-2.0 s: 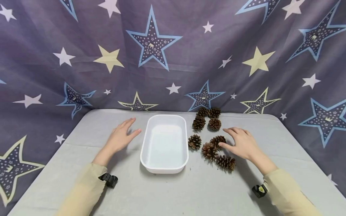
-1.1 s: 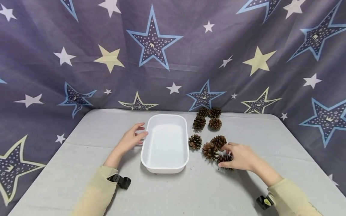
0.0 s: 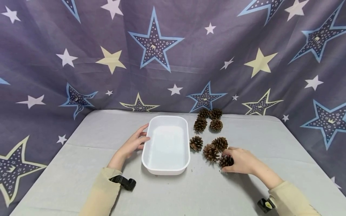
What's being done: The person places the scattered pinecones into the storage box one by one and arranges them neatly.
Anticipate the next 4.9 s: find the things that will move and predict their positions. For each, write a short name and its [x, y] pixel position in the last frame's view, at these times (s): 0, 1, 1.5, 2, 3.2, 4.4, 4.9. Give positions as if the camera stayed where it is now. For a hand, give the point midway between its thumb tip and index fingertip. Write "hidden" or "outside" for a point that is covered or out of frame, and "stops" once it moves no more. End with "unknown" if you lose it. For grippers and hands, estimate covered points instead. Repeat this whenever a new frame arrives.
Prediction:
brown pinecone: [227, 161] [225, 144] [219, 138] [209, 134] [194, 123] [172, 126] [167, 129]
right hand: [217, 162] [215, 143] [209, 136] [200, 132] [185, 122] [166, 125] [162, 127]

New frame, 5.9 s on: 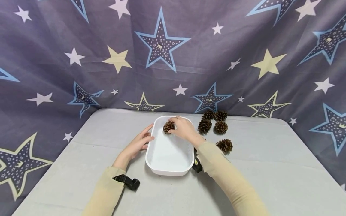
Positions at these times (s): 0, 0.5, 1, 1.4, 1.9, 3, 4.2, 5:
right hand: [165, 125] [169, 126] [175, 127] [182, 130] [191, 134] [195, 140] stops

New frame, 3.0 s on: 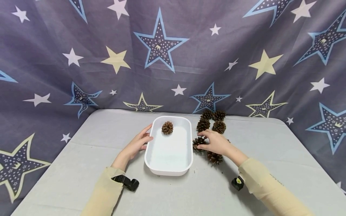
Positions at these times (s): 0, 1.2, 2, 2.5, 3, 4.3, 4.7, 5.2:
dark brown pinecone: [200, 144] [200, 144] [201, 141] [201, 137] [201, 133] [194, 124] [186, 123] [181, 125]
right hand: [193, 140] [194, 141] [194, 138] [195, 134] [195, 130] [186, 121] [180, 120] [176, 122]

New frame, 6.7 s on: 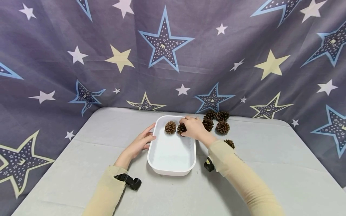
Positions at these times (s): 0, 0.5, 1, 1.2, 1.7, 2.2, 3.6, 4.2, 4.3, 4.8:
right hand: [177, 128] [177, 128] [180, 126] [183, 126] [192, 131] [202, 136] [211, 153] [211, 156] stops

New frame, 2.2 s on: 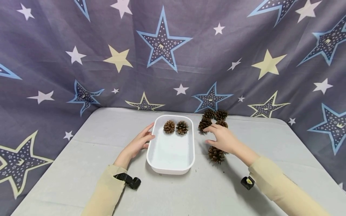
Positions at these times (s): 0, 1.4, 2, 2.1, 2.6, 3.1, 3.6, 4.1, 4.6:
large reddish-brown pinecone: [217, 154] [216, 153] [216, 154] [216, 154] [216, 154] [215, 153] [212, 148] [206, 142] [200, 135]
right hand: [200, 135] [209, 152] [209, 155] [209, 155] [209, 156] [208, 152] [206, 147] [201, 139] [195, 132]

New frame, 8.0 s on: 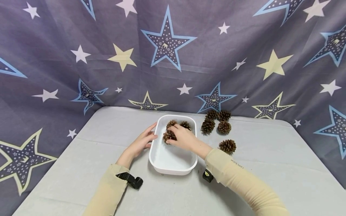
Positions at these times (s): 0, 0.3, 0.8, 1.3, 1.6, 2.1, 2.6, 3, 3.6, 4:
right hand: [164, 134] [164, 134] [165, 134] [168, 133] [174, 133] [188, 133] [204, 135] [212, 140] [217, 145] [218, 145]

